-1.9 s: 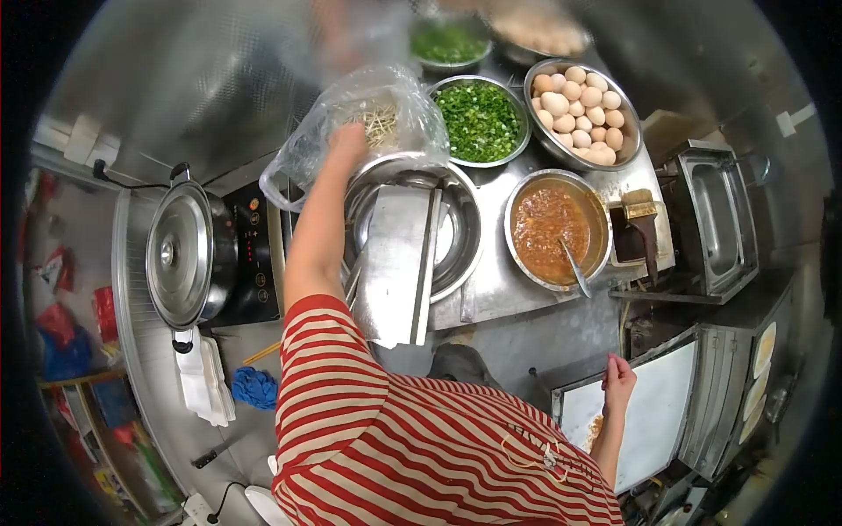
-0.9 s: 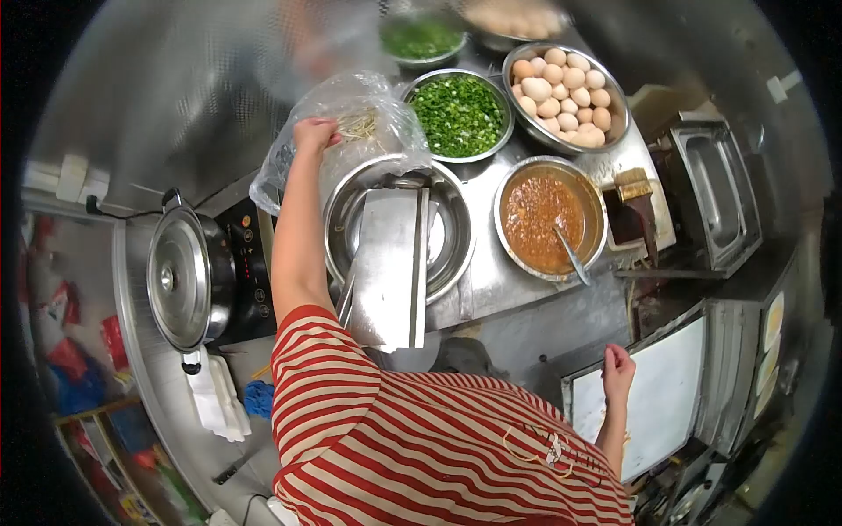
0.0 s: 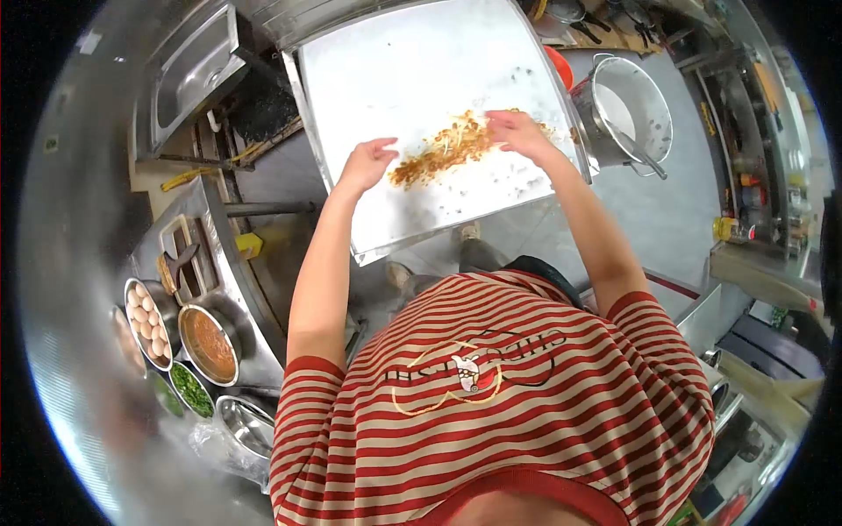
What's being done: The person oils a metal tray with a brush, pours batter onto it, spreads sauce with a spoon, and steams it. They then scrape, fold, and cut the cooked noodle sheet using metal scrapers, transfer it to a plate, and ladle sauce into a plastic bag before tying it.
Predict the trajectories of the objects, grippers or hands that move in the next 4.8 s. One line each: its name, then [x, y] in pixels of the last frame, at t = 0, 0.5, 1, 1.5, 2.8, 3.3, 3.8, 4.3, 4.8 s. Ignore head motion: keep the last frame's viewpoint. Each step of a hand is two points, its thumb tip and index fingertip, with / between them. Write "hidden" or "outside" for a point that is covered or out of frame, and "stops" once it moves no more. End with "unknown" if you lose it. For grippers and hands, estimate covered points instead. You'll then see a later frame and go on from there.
metal tray with white batter and sauce: [432, 121] [442, 114] [435, 99] [416, 63] hidden hidden hidden hidden hidden
flat metal tray hook: hidden hidden hidden hidden [272, 383] [305, 289] [479, 75] [552, 130] [568, 166]
left hand: [387, 155]/[390, 135] [333, 215]/[336, 220] [306, 222]/[324, 232] [281, 131]/[302, 141] [275, 380]/[269, 393] [352, 306]/[341, 300] [444, 162]/[443, 161] [449, 173]/[446, 163] [457, 180]/[453, 188]
right hand: [495, 128]/[488, 119] [582, 139]/[581, 148] [589, 119]/[580, 136] [555, 59]/[548, 79] [466, 128]/[461, 126] [391, 203]/[386, 198] [485, 105]/[482, 108] [552, 154]/[549, 163] [564, 186]/[563, 198]

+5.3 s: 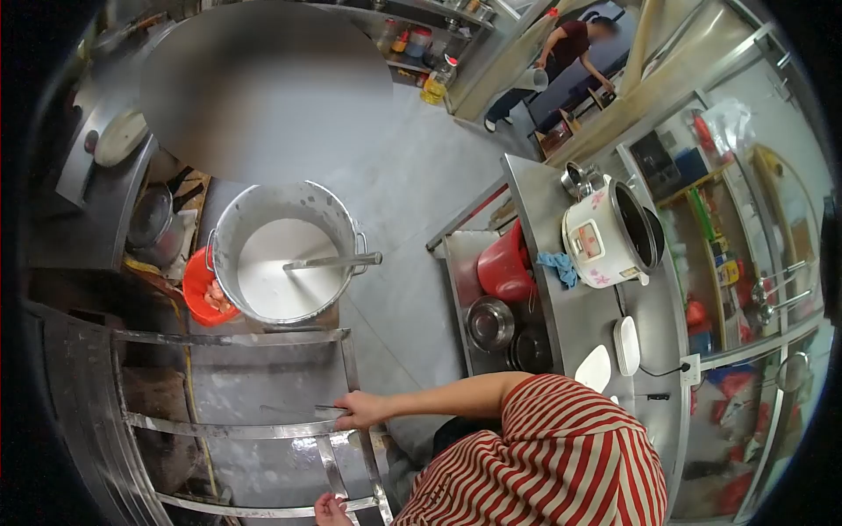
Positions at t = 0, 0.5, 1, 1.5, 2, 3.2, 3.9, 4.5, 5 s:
flat metal tray hook: [311, 408] [305, 409] [255, 455] [157, 505] [116, 478] [413, 456] outside hidden hidden
wide metal scraper: hidden hidden hidden hidden hidden hidden outside outside [402, 460]
left hand: [336, 500]/[333, 496] [323, 496]/[327, 496] outside/[340, 525] outside outside outside outside outside outside
right hand: [338, 427]/[348, 415] [332, 426]/[339, 415] [280, 464]/[274, 452] [155, 502]/[160, 492] [126, 470]/[124, 454] [432, 443]/[428, 433] outside outside [446, 446]/[445, 441]

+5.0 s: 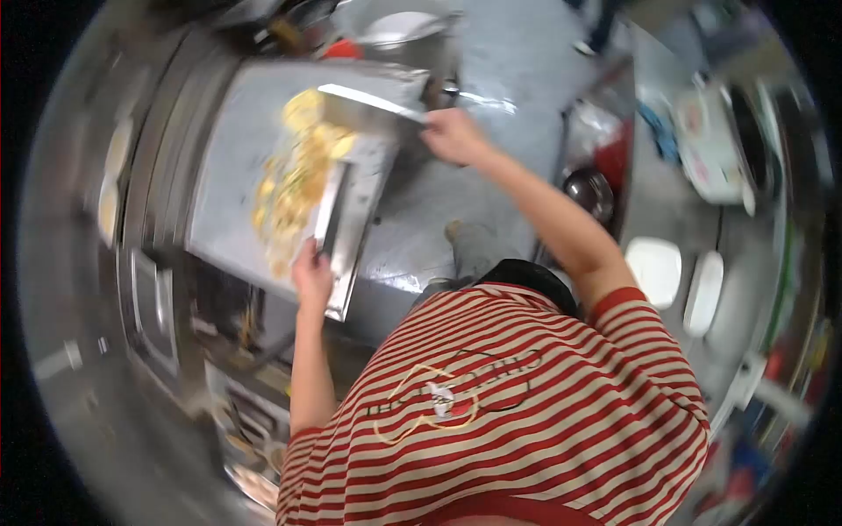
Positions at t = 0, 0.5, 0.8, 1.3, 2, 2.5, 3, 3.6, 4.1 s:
wide metal scraper: [339, 230] [344, 249] [344, 247] [308, 230] [231, 203] [187, 203] [224, 195] [242, 205] [168, 198]
wide metal scraper: [375, 113] [369, 143] [371, 133] [330, 128] [276, 98] [307, 168] [254, 134] [273, 108] [218, 98]
cooked rice noodle sheet with egg: [292, 178] [292, 178] [292, 178] [286, 169] [257, 158] [245, 158] [236, 156] [244, 152] [213, 151]
left hand: [320, 255]/[315, 240] [335, 270]/[335, 262] [334, 265]/[335, 264] [297, 253]/[300, 252] [220, 229]/[221, 225] [201, 228]/[201, 237] [219, 226]/[218, 224] [232, 226]/[224, 217] [167, 220]/[166, 216]
right hand: [425, 136]/[429, 134] [381, 121]/[376, 121] [378, 110]/[376, 108] [351, 103]/[351, 101] [283, 77]/[281, 82] [314, 149]/[309, 149] [261, 112]/[257, 118] [281, 92]/[269, 94] [226, 74]/[223, 81]

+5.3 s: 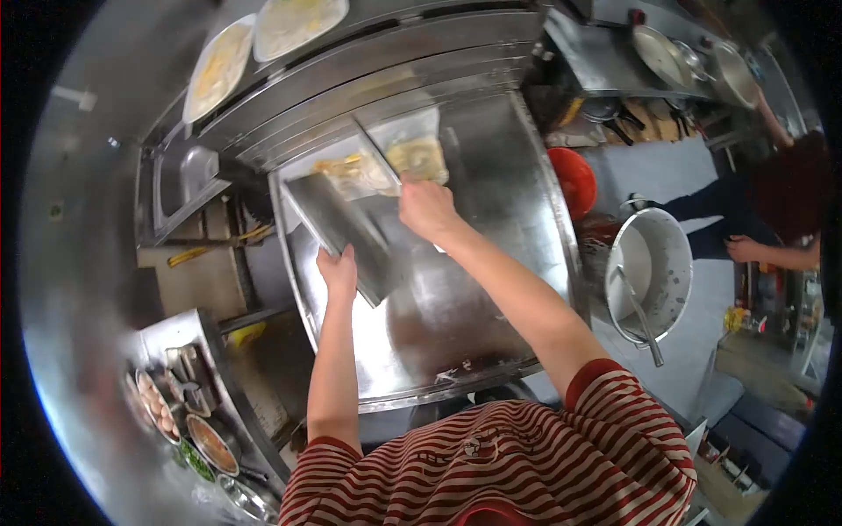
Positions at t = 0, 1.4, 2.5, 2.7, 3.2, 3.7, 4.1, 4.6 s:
wide metal scraper: [339, 237] [426, 373] [341, 349] [277, 319] [390, 219] [330, 320] [336, 332] [334, 334]
wide metal scraper: [392, 178] [378, 142] [376, 154] [393, 208] [405, 239] [441, 204] [407, 218] [366, 230]
cooked rice noodle sheet with egg: [382, 163] [389, 169] [403, 182] [399, 228] [404, 223] [407, 233] stops
left hand: [348, 249]/[339, 241] [391, 392]/[396, 382] [342, 376]/[339, 380] [304, 346]/[303, 345] [356, 230]/[354, 228] [330, 339]/[326, 331] [338, 349]/[333, 344] [337, 352]/[330, 345]
right hand: [406, 197]/[408, 184] [415, 143]/[405, 135] [399, 149]/[399, 139] [404, 209]/[404, 202] [419, 235]/[417, 236] [457, 235]/[472, 237] [427, 237]/[435, 233] [382, 251]/[390, 247]

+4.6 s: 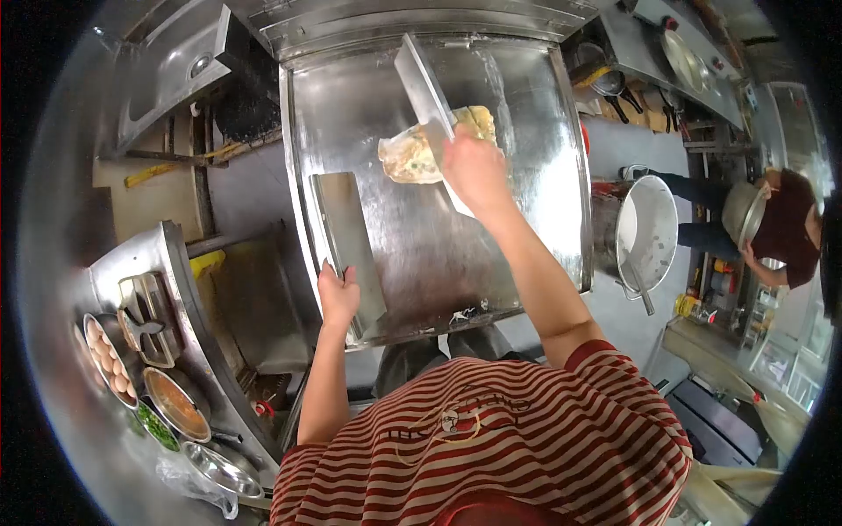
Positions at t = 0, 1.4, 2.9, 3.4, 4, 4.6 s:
wide metal scraper: [346, 250] [335, 222] [560, 433] [525, 481] stops
wide metal scraper: [434, 121] [444, 136] [523, 467] [488, 508] [477, 517] [468, 525]
cooked rice noodle sheet with egg: [432, 147] [420, 157] [546, 445] [507, 497] [509, 508] [509, 510]
left hand: [349, 272]/[339, 264] [334, 233]/[319, 222] [551, 448]/[551, 442] [529, 487]/[532, 482] [533, 499]/[538, 495] [534, 495]/[540, 490]
right hand: [450, 147]/[458, 144] [468, 170]/[469, 160] [521, 480]/[519, 478] [485, 515]/[481, 515] [476, 524]/[472, 522] outside

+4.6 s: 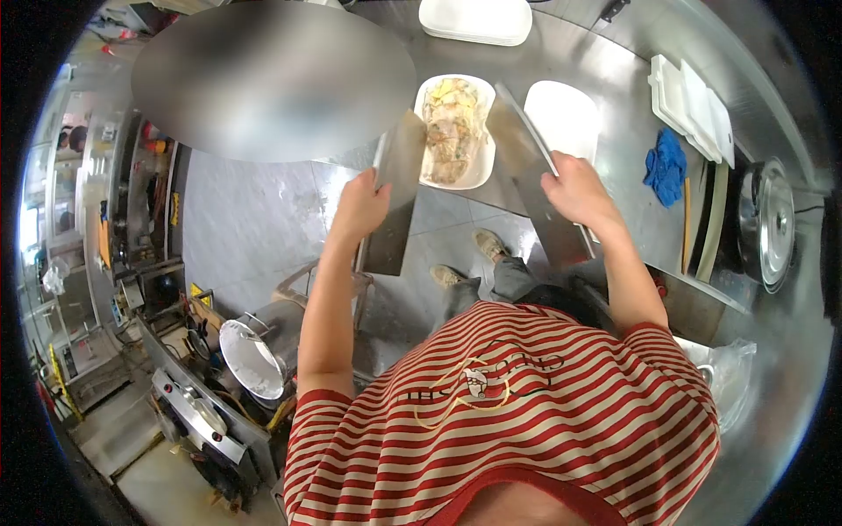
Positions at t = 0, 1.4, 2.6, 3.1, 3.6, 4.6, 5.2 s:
wide metal scraper: [392, 192] [364, 490] [471, 512] [658, 434] [661, 454] hidden hidden
wide metal scraper: [539, 178] [348, 475] [465, 503] [649, 428] [655, 456] hidden hidden
cooked rice noodle sheet with egg: [453, 131] [236, 441] [283, 512] [283, 512] [283, 512] hidden hidden
white rectangular plate: [455, 133] [235, 445] [283, 512] [283, 512] [283, 512] hidden hidden
oil brush with dark handle: [572, 505] [572, 505] [572, 505] [572, 505] outside hidden [369, 449]
left hand: [385, 185]/[372, 185] [371, 495]/[368, 491] [480, 501]/[488, 494] [672, 414]/[669, 410] [652, 481]/[658, 479] [569, 497]/[584, 513] [534, 519]/outside
right hand: [550, 175]/[554, 172] [244, 418]/[241, 415] [309, 520]/[312, 520] [537, 517]/[530, 517] outside outside [361, 445]/[362, 446]

